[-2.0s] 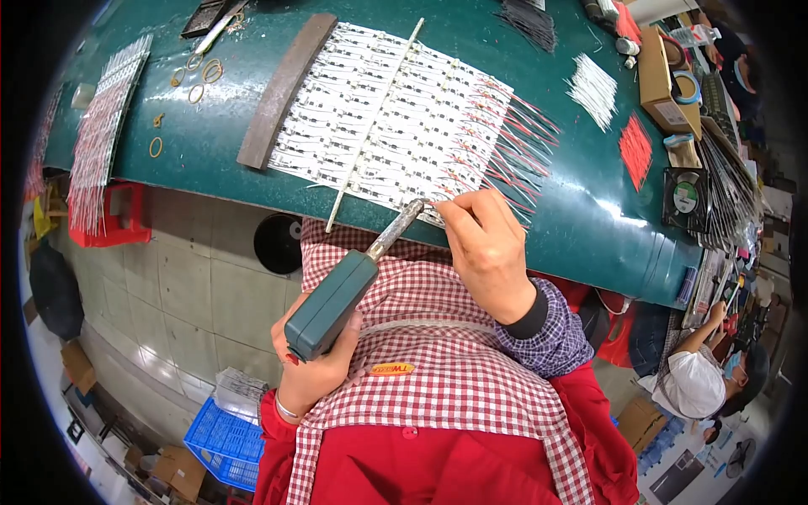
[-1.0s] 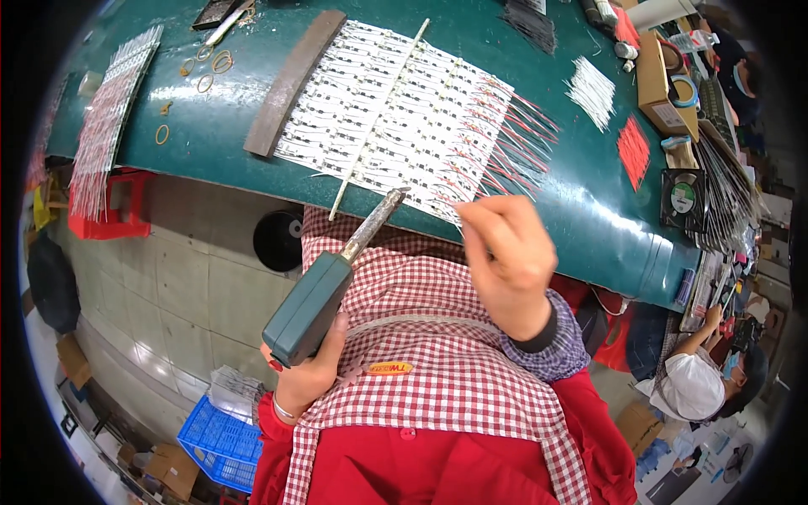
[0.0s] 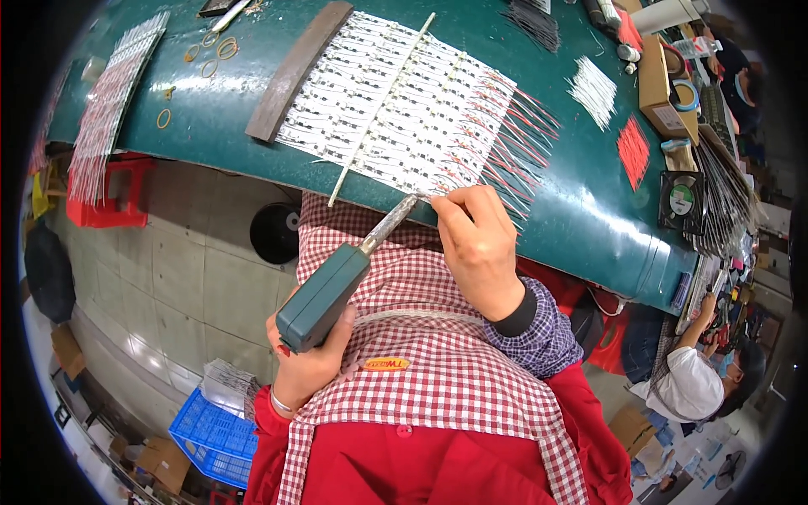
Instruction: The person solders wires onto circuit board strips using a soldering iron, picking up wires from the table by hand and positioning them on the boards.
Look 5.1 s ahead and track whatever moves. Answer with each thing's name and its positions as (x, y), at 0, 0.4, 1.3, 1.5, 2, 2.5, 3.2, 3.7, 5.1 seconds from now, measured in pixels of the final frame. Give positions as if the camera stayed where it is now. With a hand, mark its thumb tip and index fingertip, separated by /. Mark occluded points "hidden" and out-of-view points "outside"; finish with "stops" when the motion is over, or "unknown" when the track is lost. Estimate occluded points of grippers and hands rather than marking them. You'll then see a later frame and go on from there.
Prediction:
green soldering gun: (333, 283) (292, 267) (219, 55) (213, 61) stops
long thin white stick: (380, 107) (380, 107) (380, 107) (380, 107) (365, 101) (326, 238) (335, 238) (355, 191) (399, 123)
thin red wires: (429, 198) (429, 194) (625, 147) hidden hidden hidden hidden hidden hidden
left hand: (349, 314)/(339, 296) (306, 298)/(292, 271) (201, 83)/(179, 78) (307, 156)/(287, 156) (317, 187)/(303, 200) (292, 351)/(289, 353) (301, 338)/(299, 341) (317, 298)/(312, 304) (359, 207)/(354, 200)
right hand: (449, 218)/(439, 199) (448, 215)/(438, 197) (630, 154)/(630, 148) (619, 144)/(620, 136) (504, 125)/(501, 114) (414, 135)/(410, 128) (434, 125)/(431, 118) (439, 128)/(436, 121) (433, 44)/(438, 43)

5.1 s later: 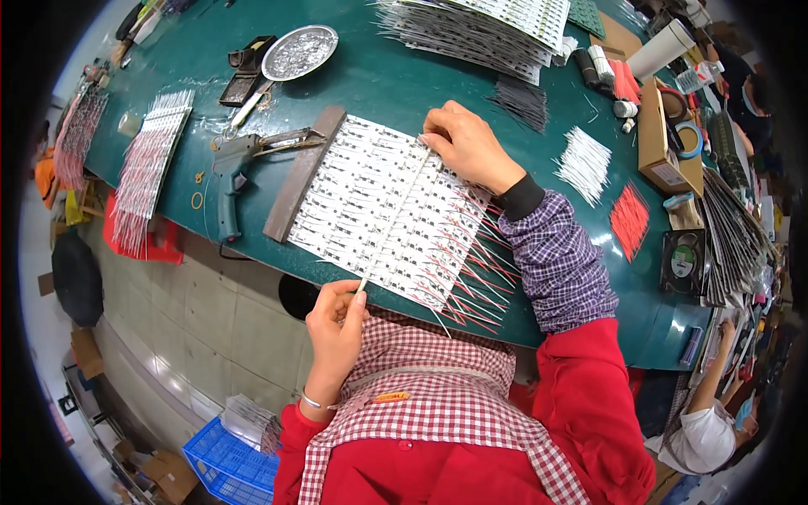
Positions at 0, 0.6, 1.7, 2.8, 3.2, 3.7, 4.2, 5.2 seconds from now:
long thin white stick: (396, 217) (414, 223) (411, 217) (406, 196) (355, 163) (368, 169) (385, 204) (385, 204)
left hand: (361, 293)/(357, 287) (379, 304)/(377, 294) (367, 298)/(390, 242) (366, 281)/(382, 214) (331, 251)/(334, 205) (335, 246)/(339, 209) (252, 205)/(244, 182) (224, 198)/(217, 181)
right hand: (426, 137)/(431, 135) (440, 156)/(448, 149) (431, 160)/(439, 153) (427, 157)/(433, 124) (446, 232)/(447, 189) (440, 260)/(443, 211) (443, 160)/(444, 154) (439, 167)/(442, 166)

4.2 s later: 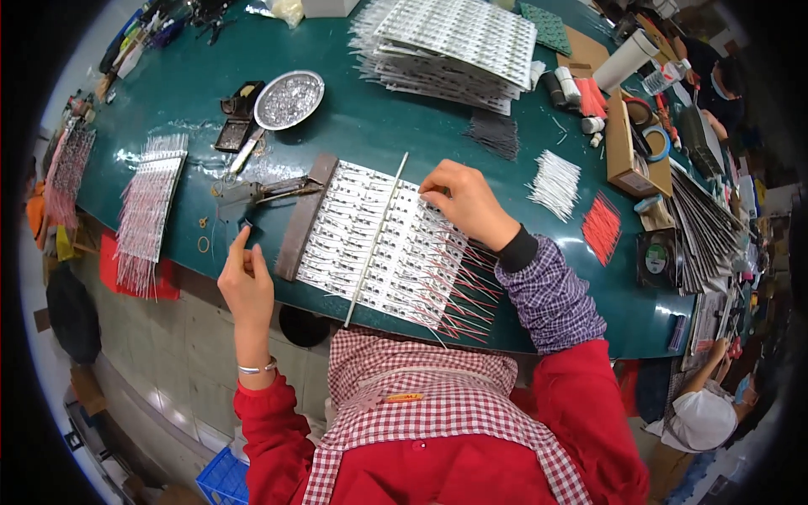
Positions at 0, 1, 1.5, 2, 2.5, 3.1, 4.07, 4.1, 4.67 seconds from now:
left hand: (256, 247)/(247, 227) (227, 242)/(219, 226) (226, 242)/(218, 229) (219, 242)/(211, 228) (219, 239)/(212, 227) (219, 235)/(213, 230) stops
right hand: (425, 195)/(425, 189) (423, 201)/(425, 200) (424, 210)/(421, 205) (433, 194)/(435, 189) (423, 209)/(422, 206) (445, 190)/(446, 184) (431, 198)/(432, 194) (424, 202)/(427, 198) (426, 208)/(424, 203)

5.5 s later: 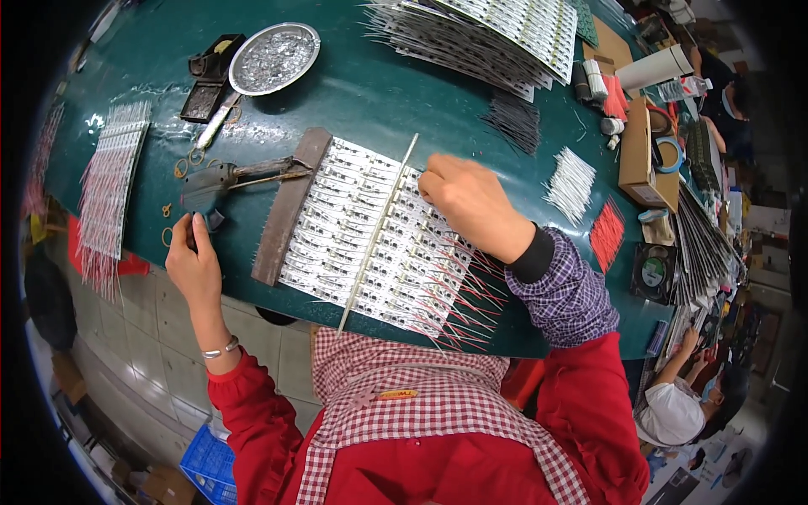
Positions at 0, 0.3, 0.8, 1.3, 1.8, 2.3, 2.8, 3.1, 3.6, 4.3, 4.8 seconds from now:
green soldering gun: (206, 186) (206, 186) (207, 186) (174, 187) (165, 147) (197, 187) (204, 205) (211, 214) (218, 241) (330, 238) (351, 244)
small bunch of black wires: hidden hidden hidden hidden hidden (516, 122) (509, 128) (494, 139) (468, 158) (434, 185) (431, 185)
left hand: (196, 216)/(189, 214) (195, 216)/(189, 215) (216, 231)/(189, 215) (180, 229)/(195, 202) (202, 168)/(179, 145) (235, 222)/(208, 190) (248, 238)/(219, 202) (259, 245)/(224, 206) (261, 268)/(229, 229) (351, 279)/(332, 255) (370, 293)/(337, 265)
right hand: (433, 194)/(432, 189) (430, 202)/(429, 199) (496, 183)/(492, 177) (513, 139)/(519, 128) (513, 130)/(519, 128) (520, 123)/(524, 119) (523, 136)/(520, 128) (482, 155)/(488, 162) (476, 167)/(475, 164) (455, 198)/(443, 186) (456, 205)/(444, 188)

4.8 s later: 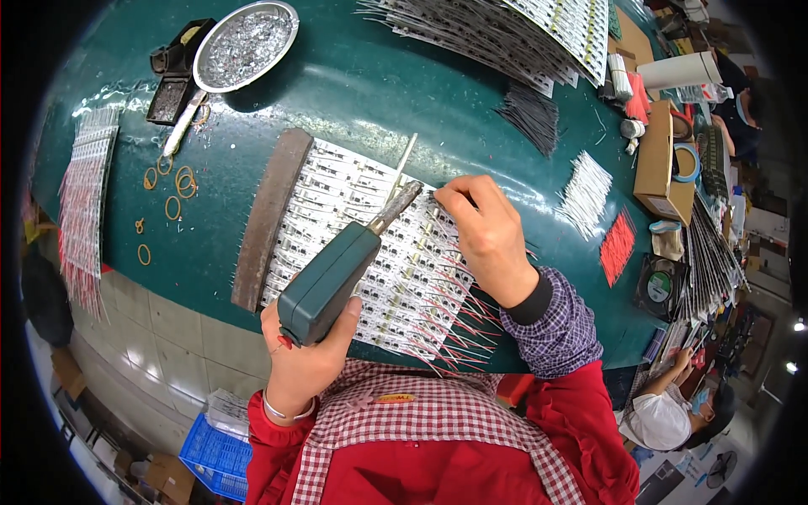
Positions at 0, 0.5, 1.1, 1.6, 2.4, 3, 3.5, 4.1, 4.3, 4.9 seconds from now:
green soldering gun: (338, 268) (344, 269) (330, 279) (330, 289) (326, 298) (342, 293) (323, 305) (329, 310) (334, 311) (323, 321)
small bunch of black wires: (432, 192) (431, 193) (432, 193) (427, 208) (428, 207) (427, 208) (427, 206) (421, 222) stops
left hand: (361, 315)/(324, 284) (356, 302)/(344, 285) (350, 311)/(337, 295) (346, 318)/(336, 304) (345, 324)/(336, 308) (352, 321)/(345, 306) (342, 329)/(332, 308) (346, 336)/(337, 319) (349, 335)/(340, 322) (342, 342)/(332, 323)
right hand: (459, 215)/(446, 197) (457, 217)/(446, 199) (456, 219)/(445, 199) (451, 231)/(440, 209) (449, 230)/(439, 210) (450, 231)/(440, 210) (450, 230)/(439, 211) (448, 244)/(433, 222) stops

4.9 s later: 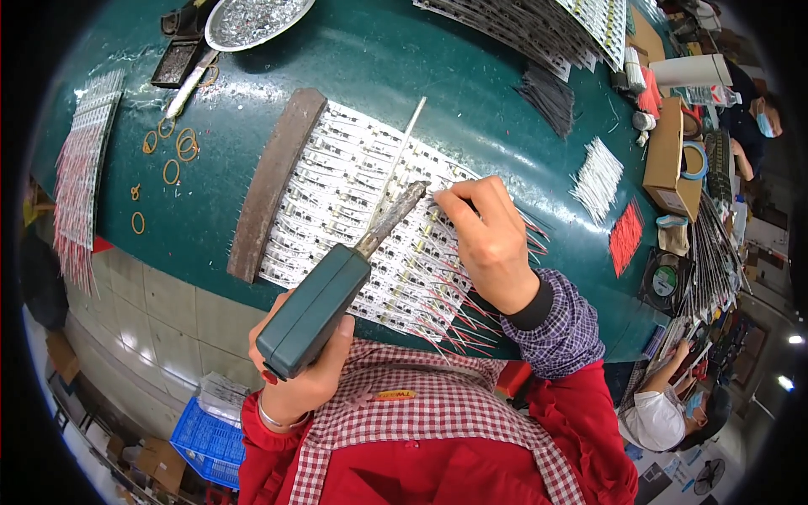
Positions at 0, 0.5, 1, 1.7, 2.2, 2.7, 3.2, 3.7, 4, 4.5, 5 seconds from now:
green soldering gun: (326, 294) (322, 298) (333, 298) (318, 308) (315, 312) (323, 317) (332, 316) (318, 322) (314, 326) (324, 328) (309, 340)
small bunch of black wires: (432, 193) (426, 209) (425, 208) (424, 208) (424, 219) (421, 222) (422, 221) (421, 220) (420, 235) stops
left hand: (345, 318)/(335, 297) (341, 325)/(330, 304) (348, 327)/(339, 309) (337, 330)/(325, 308) (332, 334)/(322, 314) (340, 341)/(330, 322) (343, 338)/(336, 326) (336, 346)/(326, 327) (333, 349)/(322, 329) (338, 351)/(330, 334) (332, 359)/(322, 340)
right hand: (457, 219)/(446, 195) (459, 232)/(441, 210) (458, 232)/(440, 210) (453, 233)/(438, 211) (453, 240)/(437, 220) (447, 242)/(435, 223) (447, 242)/(433, 224) (447, 243)/(434, 222) (450, 251)/(433, 236) (445, 253)/(427, 238) (443, 255)/(428, 237)

